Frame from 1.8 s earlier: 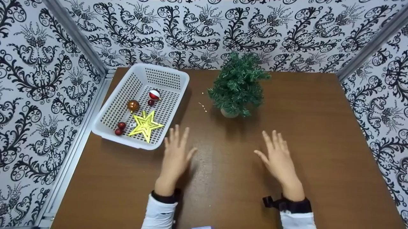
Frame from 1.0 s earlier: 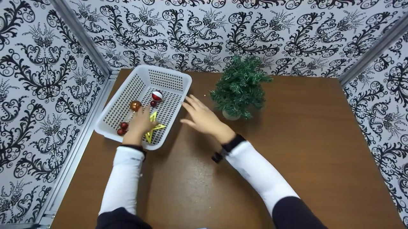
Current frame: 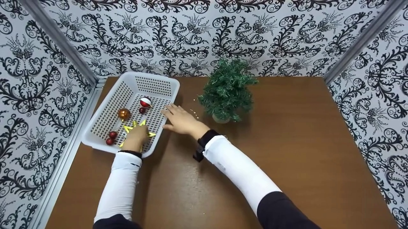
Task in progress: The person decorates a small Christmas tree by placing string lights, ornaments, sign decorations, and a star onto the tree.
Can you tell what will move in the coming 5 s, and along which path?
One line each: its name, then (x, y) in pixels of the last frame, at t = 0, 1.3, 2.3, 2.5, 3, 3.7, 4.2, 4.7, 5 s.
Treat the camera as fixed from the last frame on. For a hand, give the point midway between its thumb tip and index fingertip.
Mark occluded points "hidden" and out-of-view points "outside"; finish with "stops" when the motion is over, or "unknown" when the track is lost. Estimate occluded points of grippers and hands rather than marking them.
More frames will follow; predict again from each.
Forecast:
copper wire string lights: hidden (168, 129) (191, 117) (200, 125) (222, 148) (221, 161) (232, 153) stops
left hand: (147, 138) (169, 117) (173, 127) (178, 129) (198, 154) (197, 164) (191, 163) (179, 159) (175, 156)
right hand: (163, 120) (164, 119) (204, 101) (219, 108) (242, 138) (246, 158) (258, 159) (277, 154) (282, 156)

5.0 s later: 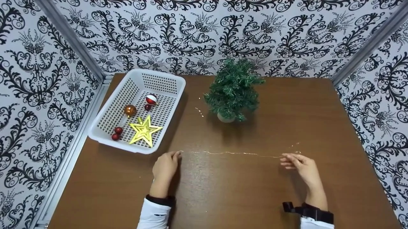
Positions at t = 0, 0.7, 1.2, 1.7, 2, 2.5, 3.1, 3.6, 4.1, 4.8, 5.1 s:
copper wire string lights: (233, 153) (250, 151) (249, 140) (251, 139) (276, 161) (269, 161) (234, 149) (241, 137) (243, 132) (255, 112) (259, 102)
left hand: (179, 154) (170, 153) (182, 151) (198, 155) (203, 157) (204, 158) (201, 164) (191, 145) (179, 123) (199, 97) (203, 95)
right hand: (287, 157) (323, 156) (304, 163) (296, 154) (242, 156) (222, 162) (239, 150) (259, 138) (266, 134) (276, 108) (275, 97)

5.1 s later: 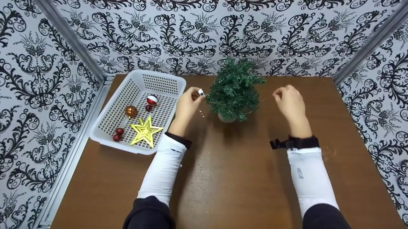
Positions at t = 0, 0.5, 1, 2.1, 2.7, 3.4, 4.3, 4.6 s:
copper wire string lights: (260, 102) (258, 92) (258, 88) (259, 87) (266, 84) (273, 97) (274, 100) (270, 105)
left hand: (203, 95) (206, 90) (213, 84) (214, 92) (215, 88) (205, 84) (272, 137) (270, 144)
right hand: (276, 97) (270, 82) (263, 78) (263, 81) (262, 77) (265, 79) stops

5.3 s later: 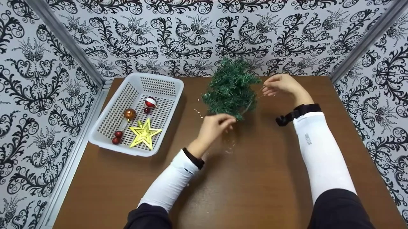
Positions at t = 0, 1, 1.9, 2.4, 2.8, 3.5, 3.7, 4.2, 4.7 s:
copper wire string lights: (251, 102) (254, 94) (243, 93) (234, 87) (231, 88) (225, 89) (225, 89) (218, 90) (217, 94)
left hand: (237, 121) (223, 78) (214, 64) (208, 60) (203, 60) (193, 71) (191, 74) (181, 91) (198, 110)
right hand: (265, 85) (274, 83) (262, 65) (257, 60) (254, 65) (249, 74) (249, 75) (259, 82) (267, 92)

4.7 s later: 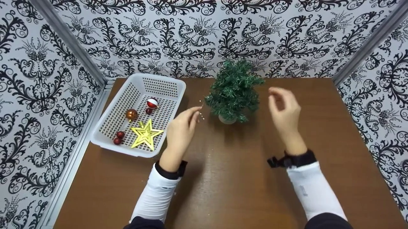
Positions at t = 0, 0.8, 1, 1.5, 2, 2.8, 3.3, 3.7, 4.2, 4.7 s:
copper wire string lights: (220, 95) (220, 112) (224, 112) (226, 109) (230, 103) (234, 103) (233, 104) (233, 103) (235, 98) (233, 94)
left hand: (201, 111) (218, 122) (216, 130) (210, 138) (188, 116) (186, 121) (184, 115) (194, 100) (211, 74) (218, 65)
right hand: (271, 94) (224, 111) (229, 107) (234, 102) (240, 107) (253, 110) (249, 116) (257, 108) (266, 88) (268, 75)

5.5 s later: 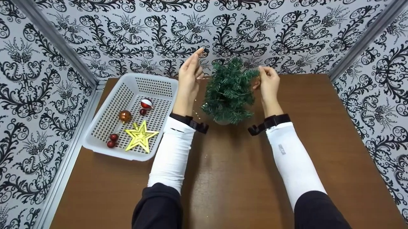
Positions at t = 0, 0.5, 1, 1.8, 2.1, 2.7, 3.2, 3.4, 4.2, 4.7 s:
copper wire string lights: (229, 92) (229, 92) (229, 92) (226, 97) (225, 100) (227, 108) (227, 106) (227, 106) (231, 99) (236, 97)
left hand: (201, 53) (203, 50) (183, 66) (195, 114) (210, 126) (212, 126) (205, 120) (204, 116) (223, 88) (236, 70)
right hand: (260, 70) (257, 67) (254, 80) (259, 95) (231, 114) (238, 119) (245, 117) (244, 119) (257, 101) (265, 80)

